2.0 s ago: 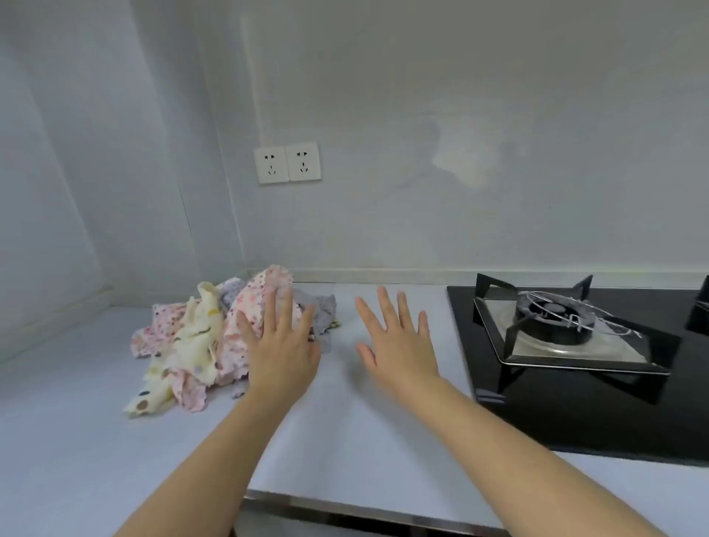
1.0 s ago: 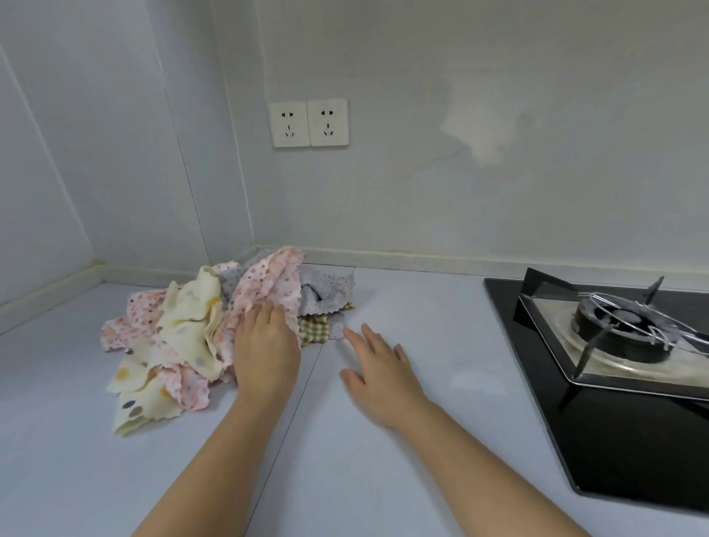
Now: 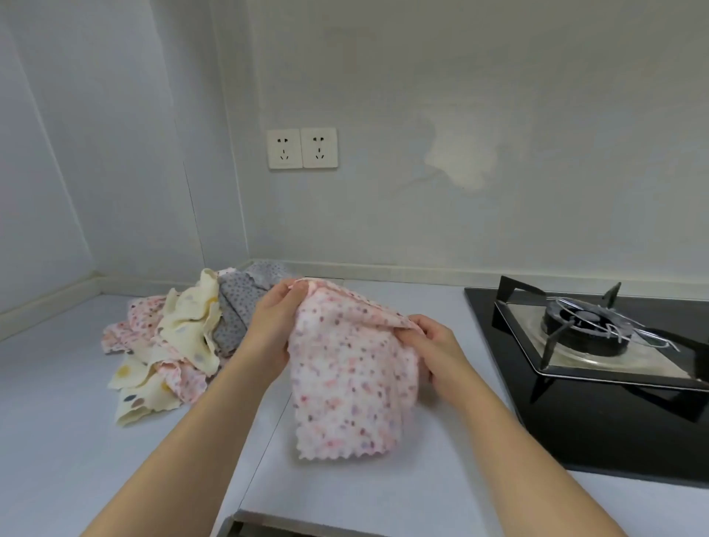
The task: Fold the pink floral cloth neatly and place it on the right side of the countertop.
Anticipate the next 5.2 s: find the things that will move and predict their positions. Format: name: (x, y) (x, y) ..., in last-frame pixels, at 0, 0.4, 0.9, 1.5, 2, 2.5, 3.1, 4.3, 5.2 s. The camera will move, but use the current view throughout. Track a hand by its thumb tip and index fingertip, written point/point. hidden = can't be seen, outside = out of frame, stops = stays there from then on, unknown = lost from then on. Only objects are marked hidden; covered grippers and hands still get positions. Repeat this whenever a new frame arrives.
pink floral cloth: (351, 371) (384, 363) (389, 376) (396, 374) (394, 368) (399, 399) (390, 382) (384, 386) (390, 379)
left hand: (307, 282)/(318, 288) (292, 289)/(296, 301) (368, 374)/(356, 333) (372, 398)/(361, 402) (324, 379)/(336, 378) (316, 370)/(302, 401) (319, 343)/(313, 368) (366, 384)/(364, 352) (345, 378)/(352, 379)
right hand: (395, 331)/(396, 335) (431, 313)/(424, 319) (416, 344)/(425, 315) (403, 433)/(403, 393) (471, 385)/(459, 373) (485, 374)/(477, 376) (462, 353)/(464, 365) (398, 389)/(400, 359) (434, 360)/(419, 357)

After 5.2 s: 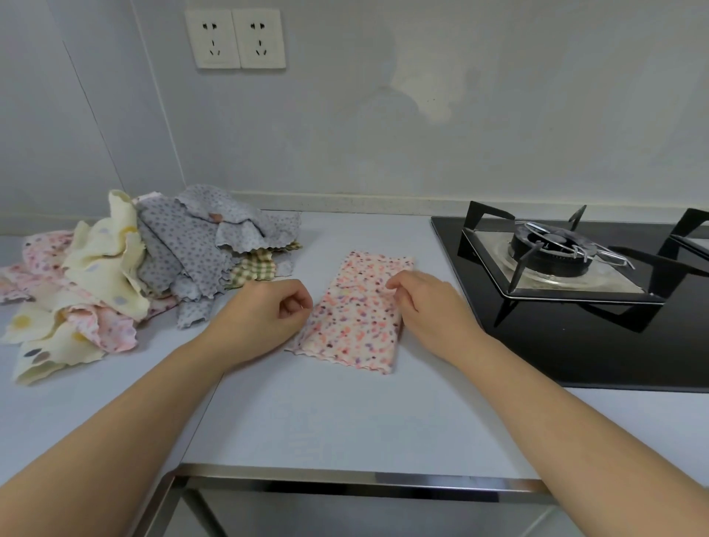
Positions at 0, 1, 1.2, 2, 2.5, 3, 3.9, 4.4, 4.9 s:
pink floral cloth: (354, 311) (350, 304) (350, 306) (357, 307) (396, 401) (401, 429) (390, 353) (398, 358) (386, 361)
left hand: (304, 313)/(312, 314) (339, 350)/(342, 349) (329, 359)/(332, 358) (357, 324)/(346, 287) (383, 502)/(373, 380) (333, 486)/(371, 459) (344, 326)/(336, 349) (345, 323)/(340, 343) (343, 355)/(336, 358)
right hand: (401, 289)/(385, 287) (378, 325)/(365, 320) (382, 321)/(366, 319) (378, 320)/(372, 288) (440, 494)/(413, 373) (461, 477)/(406, 429) (440, 346)/(431, 345) (433, 329)/(439, 331) (381, 337)/(375, 300)

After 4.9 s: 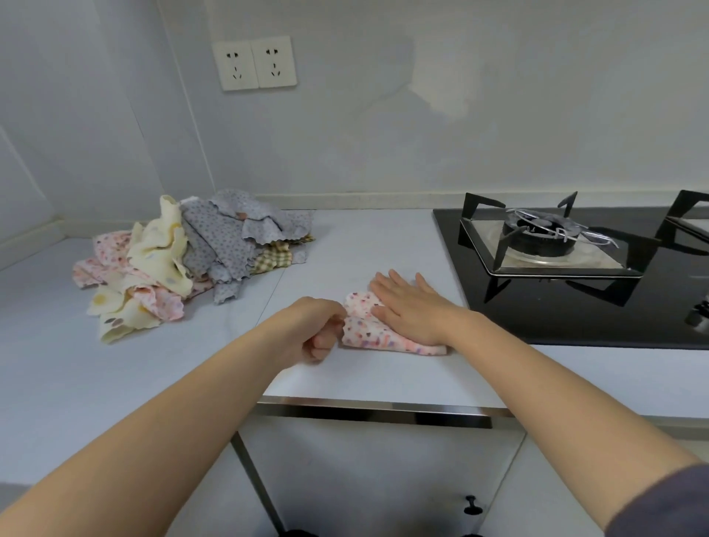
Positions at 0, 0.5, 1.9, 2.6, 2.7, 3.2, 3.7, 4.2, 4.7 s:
pink floral cloth: (379, 326) (376, 327) (392, 321) (384, 322) (385, 322) (382, 324) (392, 328) (383, 312) (385, 248)
left hand: (343, 319)/(335, 319) (329, 298)/(326, 294) (378, 313)/(388, 287) (378, 317)/(385, 287) (378, 317)/(386, 288) (371, 314)/(366, 282) (379, 336)/(377, 322) (375, 326)/(361, 322) (377, 245)/(365, 239)
right hand: (375, 307)/(373, 279) (375, 305)/(371, 279) (415, 287)/(407, 315) (393, 291)/(396, 330) (391, 294)/(400, 333) (394, 310)/(391, 282) (415, 323)/(393, 296) (400, 314)/(386, 318) (387, 240)/(388, 244)

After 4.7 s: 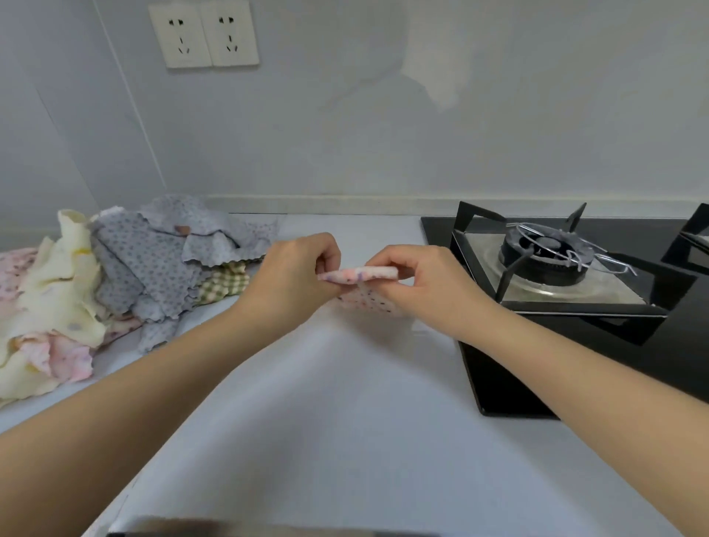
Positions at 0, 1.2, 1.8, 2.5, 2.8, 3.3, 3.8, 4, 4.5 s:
pink floral cloth: (361, 287) outside outside outside outside outside outside outside outside
left hand: (351, 280)/(334, 275) outside outside outside outside outside outside outside outside
right hand: (363, 278)/(365, 283) outside outside outside outside outside outside outside outside

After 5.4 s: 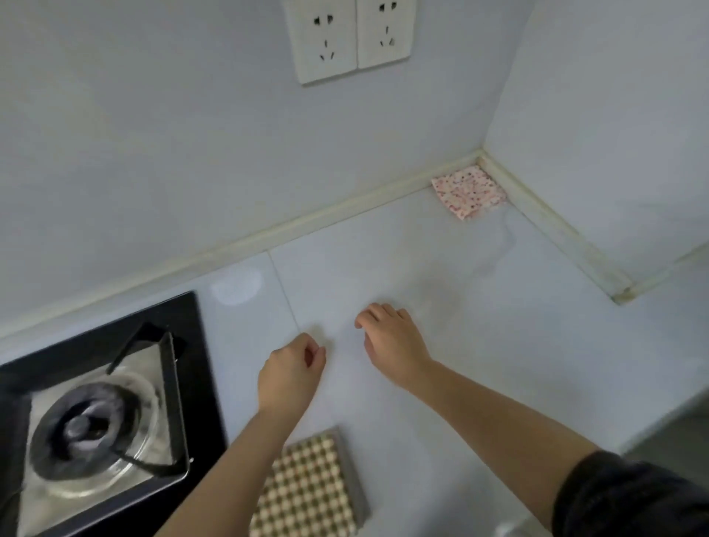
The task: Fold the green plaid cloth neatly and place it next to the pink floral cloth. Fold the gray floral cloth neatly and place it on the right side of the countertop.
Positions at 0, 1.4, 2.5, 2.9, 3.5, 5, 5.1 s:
green plaid cloth: (305, 489) (369, 319) (398, 212) (400, 208) (404, 211) hidden hidden
left hand: (319, 345)/(315, 361) (325, 295)/(336, 310) (372, 208)/(364, 213) (392, 229)/(379, 205) (331, 339)/(334, 320) outside outside
right hand: (374, 347)/(362, 333) (395, 286)/(392, 306) (421, 203)/(423, 195) (411, 216)/(407, 207) (373, 316)/(372, 287) outside outside

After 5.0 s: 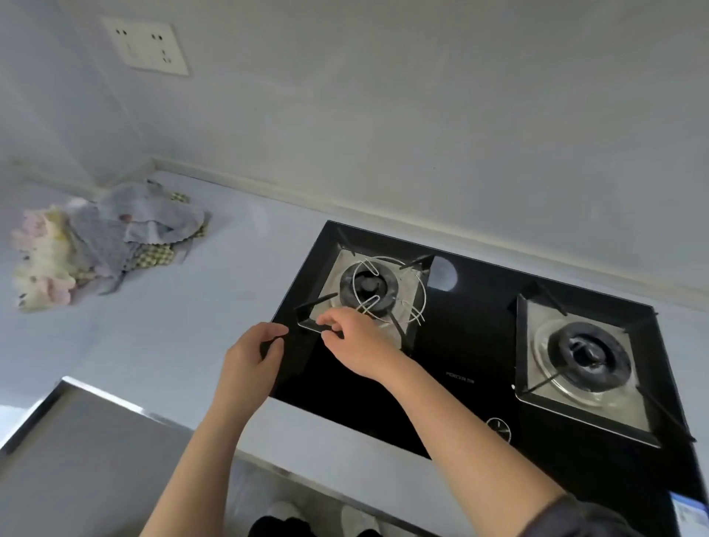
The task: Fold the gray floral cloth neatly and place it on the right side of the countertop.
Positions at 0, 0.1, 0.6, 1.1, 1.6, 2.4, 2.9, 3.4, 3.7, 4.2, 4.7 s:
gray floral cloth: (155, 215) (155, 215) (155, 215) (150, 217) (177, 289) (184, 303) (157, 303) (176, 281) (179, 279) (162, 320) (193, 317)
left hand: (275, 338)/(289, 329) (250, 326)/(263, 319) (137, 254)/(141, 252) (139, 248)/(139, 222) (148, 286)/(151, 271) (172, 301)/(165, 296) (118, 268)/(126, 268) (134, 269)/(149, 266) (146, 273)/(159, 265) (124, 284)/(134, 296) (176, 313)/(189, 283)
right hand: (325, 329)/(316, 318) (299, 323)/(292, 313) (194, 270)/(197, 264) (178, 234)/(177, 228) (212, 291)/(203, 284) (215, 294)/(214, 298) (177, 313)/(189, 312) (227, 298)/(219, 300) (222, 297)/(206, 293) (187, 298)/(192, 314) (210, 309)/(235, 287)

